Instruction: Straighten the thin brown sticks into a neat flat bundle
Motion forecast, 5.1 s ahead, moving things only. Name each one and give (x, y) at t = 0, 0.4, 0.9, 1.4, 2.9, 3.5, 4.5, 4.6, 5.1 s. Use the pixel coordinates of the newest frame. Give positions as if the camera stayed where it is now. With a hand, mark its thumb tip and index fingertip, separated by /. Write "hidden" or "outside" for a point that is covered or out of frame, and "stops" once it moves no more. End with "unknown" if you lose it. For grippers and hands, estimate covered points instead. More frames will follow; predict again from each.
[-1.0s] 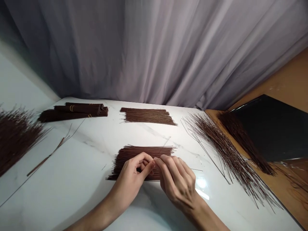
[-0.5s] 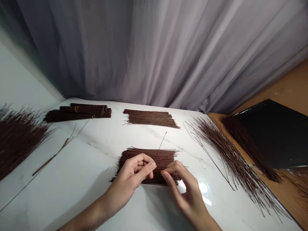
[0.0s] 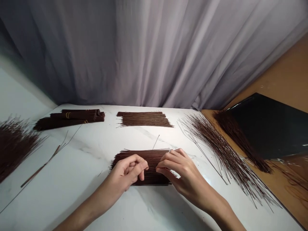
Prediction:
left hand: (148, 161)/(147, 171) (148, 163)/(145, 170) (151, 169)/(146, 174) (149, 163)/(144, 170) (145, 122)/(146, 117) (146, 175)/(149, 165) (150, 161)/(153, 160) (153, 160)/(157, 164) (143, 154)/(145, 158)
right hand: (159, 168)/(159, 174) (176, 160)/(175, 165) (176, 153)/(159, 144) (173, 151)/(166, 150) (177, 155)/(174, 152) (161, 158)/(161, 160) (167, 159)/(163, 162) (168, 159)/(163, 163) (152, 119)/(151, 116)

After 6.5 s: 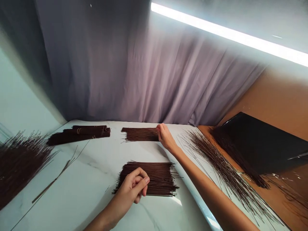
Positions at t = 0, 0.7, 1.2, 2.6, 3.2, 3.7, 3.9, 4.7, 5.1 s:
thin brown stick: (142, 180) (142, 170) (144, 169) hidden hidden (147, 191) (151, 193) (149, 187) hidden
thin brown stick: hidden hidden (146, 169) (149, 174) (147, 174) (145, 178) (149, 181) (147, 178) (146, 178)
left hand: (151, 176)/(147, 185) (147, 165)/(144, 174) (148, 166)/(148, 176) (156, 179)/(152, 196) (151, 174)/(149, 188) (150, 176)/(153, 198) (154, 181)/(155, 202) (152, 177)/(153, 194) (154, 183)/(151, 193)
right hand: (155, 130)/(155, 129) (164, 183)/(160, 184) (164, 182)/(160, 183) (170, 188)/(167, 198) (164, 193)/(165, 201) (164, 189)/(167, 199) (165, 184)/(167, 192) (167, 191)/(167, 200) (168, 190)/(169, 197)

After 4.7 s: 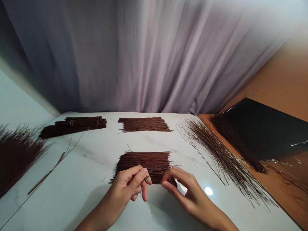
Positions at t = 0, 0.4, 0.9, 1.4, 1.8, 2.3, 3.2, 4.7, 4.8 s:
thin brown stick: (145, 178) hidden hidden hidden hidden (165, 149) hidden hidden hidden
thin brown stick: (143, 168) (142, 168) (141, 168) (142, 170) (144, 170) (170, 150) hidden hidden hidden
left hand: (148, 167)/(150, 184) (151, 173)/(148, 182) (152, 172)/(149, 181) (151, 171)/(147, 180) (150, 169)/(145, 179) (171, 153)/(166, 159) (144, 121)/(146, 124) (149, 157)/(151, 159) (148, 156)/(150, 159)
right hand: (164, 181)/(165, 188) (166, 180)/(166, 186) (167, 163)/(165, 167) (163, 156)/(157, 157) (173, 158)/(165, 152) unknown

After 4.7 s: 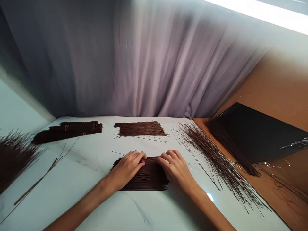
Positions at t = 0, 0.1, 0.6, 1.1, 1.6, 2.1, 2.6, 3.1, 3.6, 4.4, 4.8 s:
thin brown stick: hidden hidden (123, 157) (136, 168) (139, 161) (138, 161) (137, 162) (136, 163) (136, 162) (137, 165) hidden
thin brown stick: hidden hidden hidden (149, 156) (144, 156) (140, 156) (136, 155) (135, 157) (135, 157) (136, 157) (145, 166)
left hand: (144, 162)/(145, 165) (143, 162)/(145, 165) (117, 160)/(125, 150) (135, 172)/(139, 164) (146, 154)/(143, 166) (144, 156)/(145, 166) (143, 158)/(143, 167) (142, 157)/(141, 166) (142, 157)/(142, 165) (142, 159)/(143, 167) (155, 181)/(151, 196)
right hand: (163, 161)/(159, 163) (168, 160)/(161, 161) (180, 161)/(172, 162) (162, 171)/(157, 169) (162, 173)/(157, 173) (163, 172)/(157, 172) (162, 173)/(157, 174) (164, 173)/(157, 175) (163, 173)/(157, 176) (157, 176)/(154, 177) (162, 173)/(162, 183)

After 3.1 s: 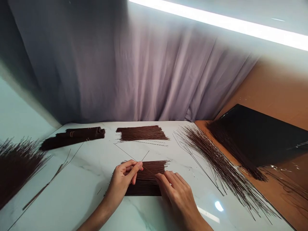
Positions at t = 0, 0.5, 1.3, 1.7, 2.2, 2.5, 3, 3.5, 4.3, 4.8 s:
thin brown stick: (136, 161) (136, 161) (136, 162) (144, 170) (140, 170) (137, 167) (138, 168) (136, 168) (143, 172) (138, 170)
left hand: (143, 161)/(142, 171) (143, 161)/(143, 169) (142, 164)/(144, 172) (155, 185)/(152, 200) (152, 180)/(148, 193) (146, 173)/(144, 187) (145, 170)/(149, 182) (145, 170)/(145, 178) (150, 180)/(149, 191) (145, 172)/(145, 183)
right hand: (164, 177)/(158, 179) (163, 177)/(158, 180) (158, 180)/(154, 181) (161, 177)/(161, 187) (155, 171)/(155, 178) (155, 179)/(157, 188) (159, 178)/(160, 185) (160, 180)/(163, 186) (161, 174)/(163, 179) (161, 186)/(160, 194)

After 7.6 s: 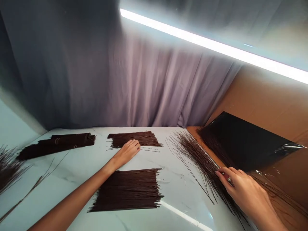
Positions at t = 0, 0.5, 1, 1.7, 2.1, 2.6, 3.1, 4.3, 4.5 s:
thin brown stick: hidden hidden hidden (145, 148) (166, 148) (164, 151) (163, 155) (141, 162) (142, 162)
left hand: (141, 148)/(140, 152) (138, 149)/(139, 151) (135, 152)/(138, 152) (134, 150)/(138, 145) (138, 154)/(140, 154) (139, 182)/(138, 183) (138, 171)/(140, 174) (141, 159)/(139, 167) (141, 159)/(138, 167)
right hand: (219, 172)/(220, 176) (181, 161)/(180, 157) (151, 152)/(148, 150) (160, 147)/(155, 149) (179, 153)/(177, 156) (178, 162)/(173, 154) (174, 162)/(170, 163) (156, 182)/(150, 179) (154, 181)/(149, 180)

